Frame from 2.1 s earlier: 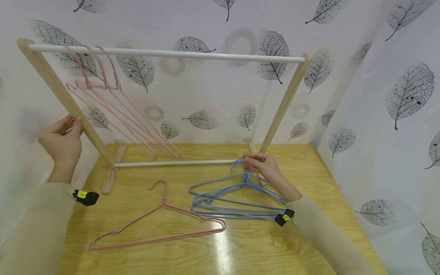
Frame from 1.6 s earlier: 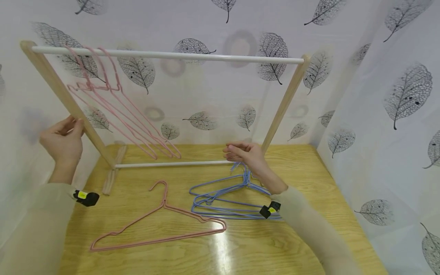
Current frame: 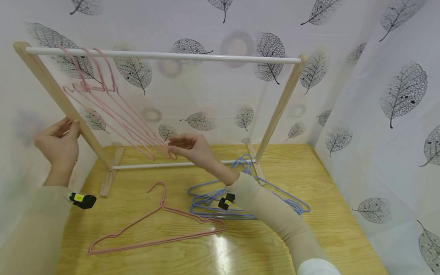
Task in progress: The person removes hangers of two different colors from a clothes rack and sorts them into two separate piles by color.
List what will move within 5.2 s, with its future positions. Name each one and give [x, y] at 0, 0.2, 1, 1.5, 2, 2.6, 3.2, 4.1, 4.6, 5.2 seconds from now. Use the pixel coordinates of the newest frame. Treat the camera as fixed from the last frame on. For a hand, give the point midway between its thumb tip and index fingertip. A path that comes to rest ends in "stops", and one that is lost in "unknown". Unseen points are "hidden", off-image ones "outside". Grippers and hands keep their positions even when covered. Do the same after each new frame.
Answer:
pink wire hanger: [128, 114] [127, 113] [127, 107] [130, 105] [145, 105] [144, 107] [140, 107] [156, 97] [169, 97] [185, 130]
right hand: [169, 145] [168, 146] [168, 138] [177, 132] [192, 131] [181, 135] [170, 135] [190, 125] [208, 129] [225, 153]

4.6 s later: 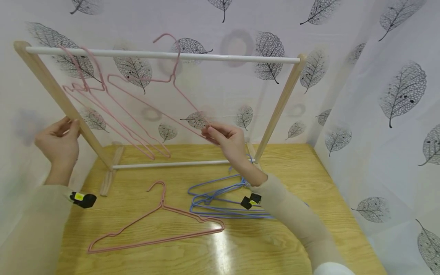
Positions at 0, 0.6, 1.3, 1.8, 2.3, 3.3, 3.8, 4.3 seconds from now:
pink wire hanger: [169, 96] [185, 129] [185, 162] [170, 194] [157, 210] [158, 213] [159, 221] [159, 222]
right hand: [207, 128] [224, 152] [225, 179] [211, 198] [195, 212] [194, 221] stops

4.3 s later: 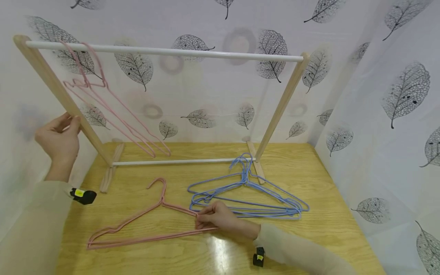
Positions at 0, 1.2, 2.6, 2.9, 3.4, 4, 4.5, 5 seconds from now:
pink wire hanger: [117, 110] [117, 110] [117, 110] [115, 110] [114, 107] [125, 103] [138, 98] [151, 103]
right hand: [196, 220] [190, 177] [154, 136] [146, 135] [149, 131] [161, 127] [175, 127] [193, 132]

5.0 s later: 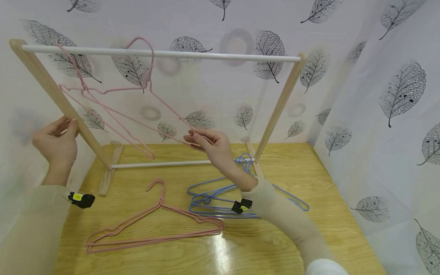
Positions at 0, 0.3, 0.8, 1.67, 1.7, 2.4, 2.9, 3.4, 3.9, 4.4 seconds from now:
pink wire hanger: [148, 105] [159, 120] [176, 143] [168, 194] [167, 197] [158, 217] [158, 220] stops
right hand: [191, 133] [203, 145] [214, 162] [206, 200] [206, 201] [196, 219] [195, 221] [196, 220] [201, 216] [201, 204]

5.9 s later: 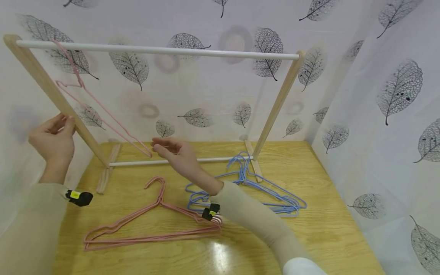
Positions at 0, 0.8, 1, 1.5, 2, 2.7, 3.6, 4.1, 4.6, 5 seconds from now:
pink wire hanger: [96, 110] [96, 110] [96, 109] [95, 109] [95, 110] [114, 107] [132, 100] [145, 101] [160, 107] [165, 103]
right hand: [153, 145] [128, 133] [126, 134] [124, 135] [129, 135] [151, 136] [173, 127] [187, 130] [200, 136] [206, 135]

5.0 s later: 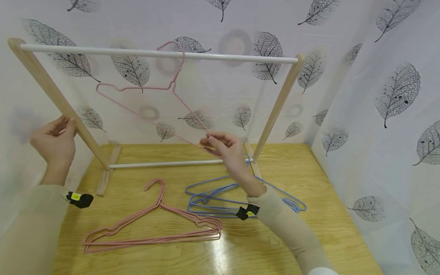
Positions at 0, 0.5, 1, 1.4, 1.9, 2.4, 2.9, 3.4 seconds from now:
pink wire hanger: [166, 105] [163, 133] [164, 172] [159, 196] [155, 214] [157, 219] stops
right hand: [206, 137] [207, 157] [203, 185] [199, 202] [194, 218] [193, 223] [194, 222] [197, 219]

